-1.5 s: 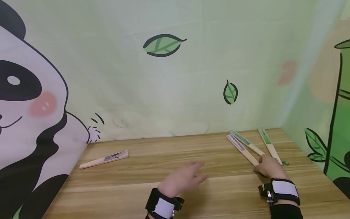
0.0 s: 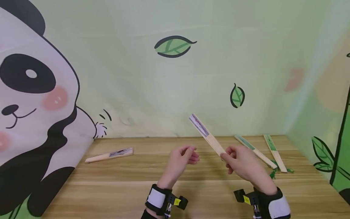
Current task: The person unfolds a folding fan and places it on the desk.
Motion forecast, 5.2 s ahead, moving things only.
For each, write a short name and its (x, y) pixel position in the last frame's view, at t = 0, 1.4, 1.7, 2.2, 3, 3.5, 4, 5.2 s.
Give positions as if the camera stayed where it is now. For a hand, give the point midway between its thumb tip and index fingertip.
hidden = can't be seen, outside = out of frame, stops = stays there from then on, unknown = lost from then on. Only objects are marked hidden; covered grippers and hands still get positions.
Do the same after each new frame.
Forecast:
white folding fan with red blossoms: (211, 140) (192, 144) (192, 144) (196, 142) (199, 140) (197, 135) (196, 137) (199, 130)
left hand: (193, 145) (189, 142) (189, 143) (191, 142) (191, 142) (185, 139) (185, 139) (176, 136)
right hand: (217, 153) (190, 144) (191, 144) (195, 144) (199, 138) (208, 135) (206, 136) (217, 134)

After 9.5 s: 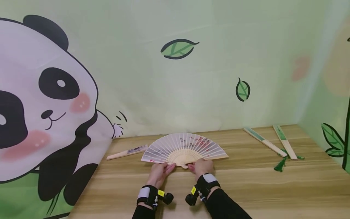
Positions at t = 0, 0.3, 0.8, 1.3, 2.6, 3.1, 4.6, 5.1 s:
white folding fan with red blossoms: (184, 149) (186, 150) (188, 151) (189, 152) (191, 146) stops
folding fan with birds and blossoms: (127, 153) (127, 153) (127, 153) (127, 153) (128, 152) (128, 154) (190, 138) (210, 136)
left hand: (166, 157) (165, 157) (166, 160) (165, 161) (136, 148) (138, 150) (189, 126) (204, 126)
right hand: (196, 156) (196, 157) (196, 156) (195, 157) (168, 161) (161, 166) (187, 139) (204, 137)

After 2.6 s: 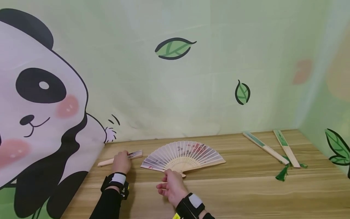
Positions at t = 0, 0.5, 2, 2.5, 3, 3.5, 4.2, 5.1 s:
folding fan with birds and blossoms: (120, 158) (120, 161) (186, 146) (207, 145) (218, 150) (212, 147) (212, 140) (212, 136)
left hand: (130, 153) (132, 155) (185, 131) (202, 132) (210, 141) (203, 142) (198, 141) (191, 137)
right hand: (163, 169) (155, 174) (183, 146) (202, 144) (212, 142) (209, 143) (217, 143) (224, 139)

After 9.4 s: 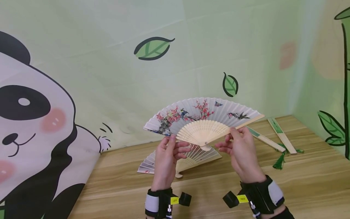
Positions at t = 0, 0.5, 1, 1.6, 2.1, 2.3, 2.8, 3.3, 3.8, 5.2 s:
folding fan with birds and blossoms: (203, 120) (205, 120) (208, 120) (209, 118) (206, 118) (207, 117) (143, 154) (113, 191) (109, 205) (114, 205)
left hand: (174, 135) (175, 135) (177, 136) (179, 136) (177, 137) (177, 138) (119, 173) (92, 208) outside (101, 199)
right hand: (225, 127) (227, 126) (229, 126) (231, 127) (228, 128) (227, 129) (163, 160) (135, 196) (131, 210) (169, 183)

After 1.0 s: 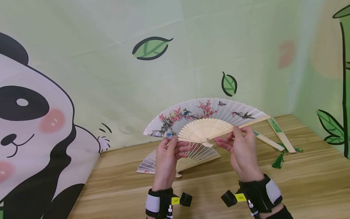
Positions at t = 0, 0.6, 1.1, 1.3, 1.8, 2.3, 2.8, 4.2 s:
folding fan with birds and blossoms: (206, 119) (207, 117) (205, 117) (205, 116) (142, 154) (112, 191) (108, 205) (113, 205)
left hand: (176, 135) (177, 136) (176, 137) (175, 138) (118, 173) (91, 208) outside (100, 199)
right hand: (228, 126) (230, 126) (226, 128) (225, 129) (162, 160) (134, 196) (130, 210) (168, 183)

